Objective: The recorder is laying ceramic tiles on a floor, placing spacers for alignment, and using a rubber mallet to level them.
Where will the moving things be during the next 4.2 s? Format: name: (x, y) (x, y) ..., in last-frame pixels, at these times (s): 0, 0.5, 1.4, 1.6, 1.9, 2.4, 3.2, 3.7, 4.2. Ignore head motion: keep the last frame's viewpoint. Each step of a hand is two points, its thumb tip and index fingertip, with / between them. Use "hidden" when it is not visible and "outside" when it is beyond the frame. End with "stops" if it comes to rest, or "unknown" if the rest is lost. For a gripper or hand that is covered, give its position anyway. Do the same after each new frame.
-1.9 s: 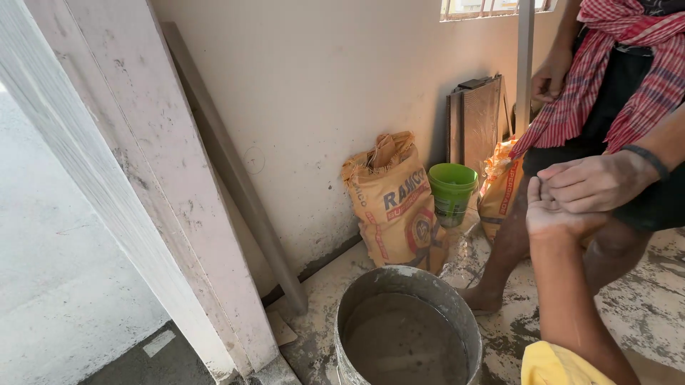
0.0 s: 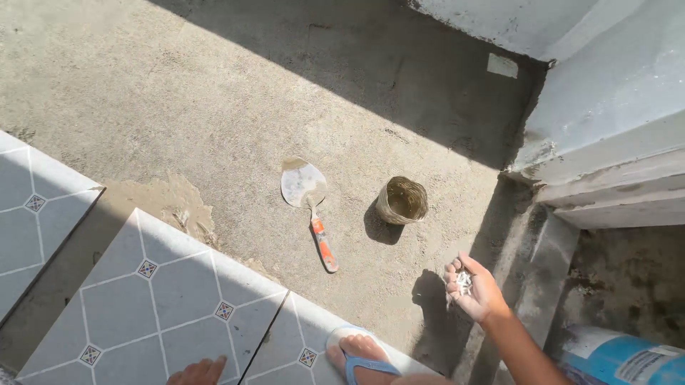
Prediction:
bunch of white cross tile spacers: (463, 282) (209, 310) outside outside stops
single white cross tile spacer: hidden hidden hidden hidden hidden (290, 263) (263, 267) (273, 258) (282, 267)
left hand: outside/(216, 365) outside/(198, 365) (223, 378)/(203, 370) (223, 380)/(201, 370) outside (203, 357)/(180, 344) (216, 316)/(190, 302) (107, 260)/(88, 269) (123, 267)/(115, 279)
right hand: (460, 253)/(459, 267) (265, 281)/(265, 293) (73, 206)/(71, 209) (89, 201)/(90, 204) (167, 273)/(170, 280) (288, 254)/(288, 253) (275, 268)/(270, 265) (280, 263)/(276, 260) (285, 273)/(280, 269)

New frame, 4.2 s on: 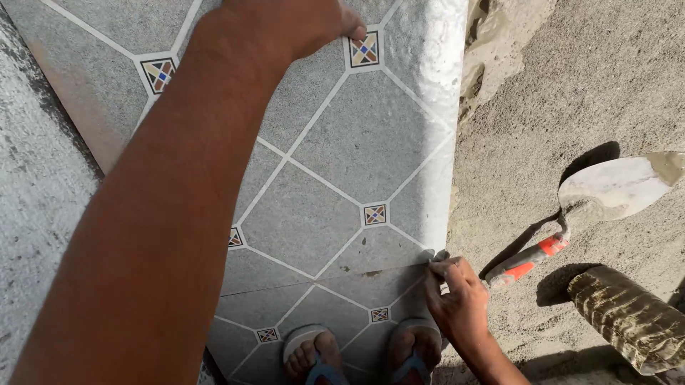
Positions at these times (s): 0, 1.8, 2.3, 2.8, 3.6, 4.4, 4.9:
single white cross tile spacer: (433, 264) hidden hidden hidden (410, 370) stops
single white cross tile spacer: hidden hidden hidden hidden (335, 128) (183, 315) hidden
left hand: (358, 33)/(320, 18) (374, 78)/outside (359, 171)/(379, 38) (330, 249)/(367, 200) (290, 229)/(335, 173) (192, 319)/(192, 304) (179, 305)/(174, 302)
right hand: (429, 274)/(433, 268) (365, 201)/(384, 146) (358, 300)/(358, 256) outside (349, 125)/(355, 126) (272, 335)/(282, 269) (300, 322)/(310, 271)

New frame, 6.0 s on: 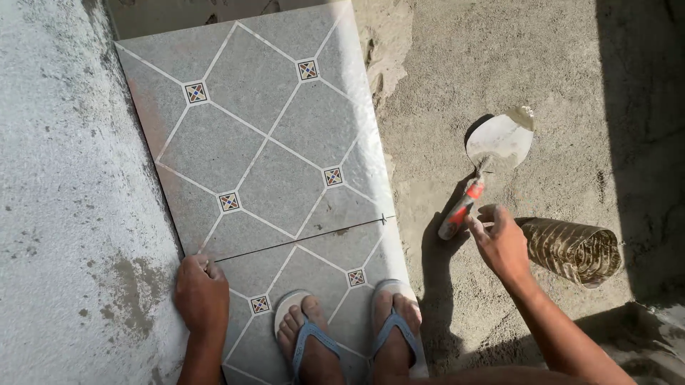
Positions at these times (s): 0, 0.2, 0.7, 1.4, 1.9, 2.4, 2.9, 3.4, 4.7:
trowel with orange handle: (487, 167) (487, 167) (455, 168) (284, 259) (284, 249) (284, 247) (286, 247) (289, 246) (481, 185)
left hand: (212, 266)/(203, 264) (217, 265)/(208, 264) (221, 268)/(215, 263) (221, 268)/(215, 263) (221, 268)/(215, 265) (220, 268)/(214, 264) (221, 267)/(217, 262) (228, 274)/(218, 275) (268, 252)/(234, 200)
right hand: (468, 219)/(482, 212) (461, 202)/(490, 202) (468, 236)/(473, 220) (341, 295)/(322, 263) (332, 284)/(318, 255) (333, 287)/(316, 254) (333, 285)/(318, 255) (329, 287)/(321, 256) (492, 216)/(499, 212)

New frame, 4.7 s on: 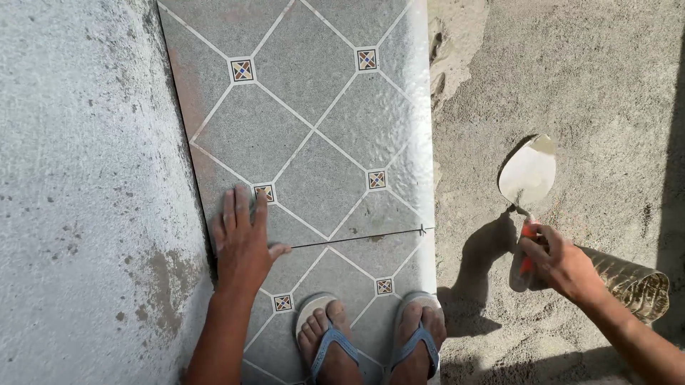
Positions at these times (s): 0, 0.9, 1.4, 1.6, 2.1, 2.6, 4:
trowel with orange handle: (524, 203) (525, 230) stops
left hand: (290, 250)/(260, 192) (294, 250)/(269, 193) (292, 266)/(269, 208) (290, 272)/(265, 211) (294, 255)/(272, 183) (241, 228)/(259, 186) (317, 171)/(333, 157)
right hand: (530, 236)/(535, 231) (293, 197)/(306, 136) (323, 165)/(355, 110) (328, 195)/(346, 147) (622, 257)/(616, 215) outside/(522, 378) outside

